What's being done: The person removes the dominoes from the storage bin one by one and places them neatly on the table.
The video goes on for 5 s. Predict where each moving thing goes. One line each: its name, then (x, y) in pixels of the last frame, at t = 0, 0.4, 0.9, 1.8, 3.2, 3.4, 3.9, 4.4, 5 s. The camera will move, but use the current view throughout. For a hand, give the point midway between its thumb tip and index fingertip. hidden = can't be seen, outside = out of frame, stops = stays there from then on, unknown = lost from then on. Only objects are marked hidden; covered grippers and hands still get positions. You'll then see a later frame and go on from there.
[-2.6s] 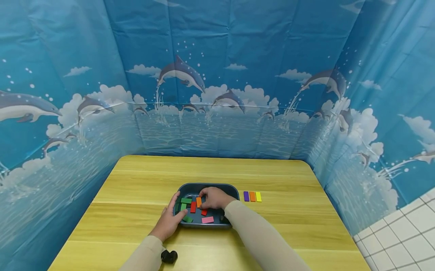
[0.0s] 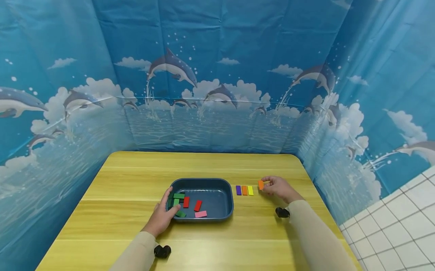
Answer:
right hand: (268, 186) (267, 190) (266, 191) (264, 191) (265, 191) (265, 191) (256, 177) (217, 184) (200, 189)

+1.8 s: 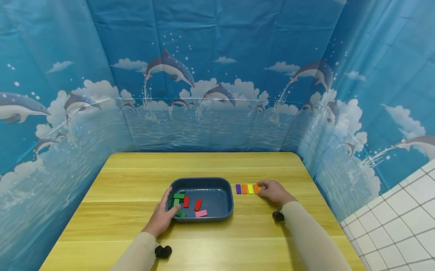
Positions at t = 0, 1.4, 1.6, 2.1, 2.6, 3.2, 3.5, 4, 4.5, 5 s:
right hand: (264, 189) (265, 189) (265, 189) (255, 175) (217, 183) (199, 188) (197, 192) (205, 199) stops

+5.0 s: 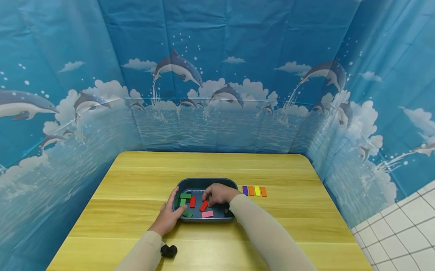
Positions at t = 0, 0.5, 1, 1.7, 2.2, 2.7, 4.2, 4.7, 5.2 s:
red domino: (204, 206) (203, 205) (204, 196) (248, 178) (274, 187) (274, 191) (271, 192) stops
right hand: (212, 204) (213, 204) (215, 196) (259, 179) (285, 190) (285, 197) (277, 193) stops

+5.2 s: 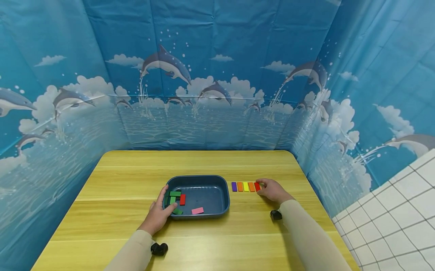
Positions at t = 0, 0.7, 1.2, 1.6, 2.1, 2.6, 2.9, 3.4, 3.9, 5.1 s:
right hand: (263, 187) (256, 177) (224, 177) (211, 185) (205, 197) (202, 205) (202, 207) (201, 210) (198, 209) (196, 208)

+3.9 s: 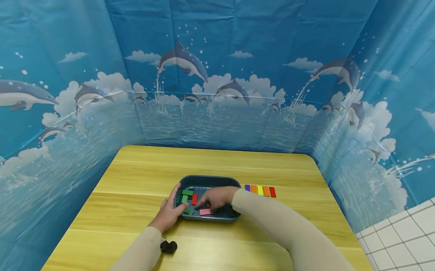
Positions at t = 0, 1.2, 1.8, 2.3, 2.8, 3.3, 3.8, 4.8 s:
pink domino: (205, 212) (202, 208) (207, 188) (225, 183) (245, 189) (249, 201) (250, 205) (250, 205)
right hand: (209, 211) (207, 209) (213, 190) (231, 183) (252, 189) (256, 201) (256, 206) (256, 205)

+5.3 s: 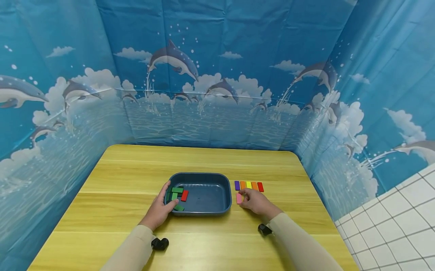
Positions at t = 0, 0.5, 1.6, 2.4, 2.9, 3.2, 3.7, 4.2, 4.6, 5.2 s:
right hand: (246, 200) (246, 199) (244, 184) (195, 182) (190, 186) (190, 190) (192, 196) stops

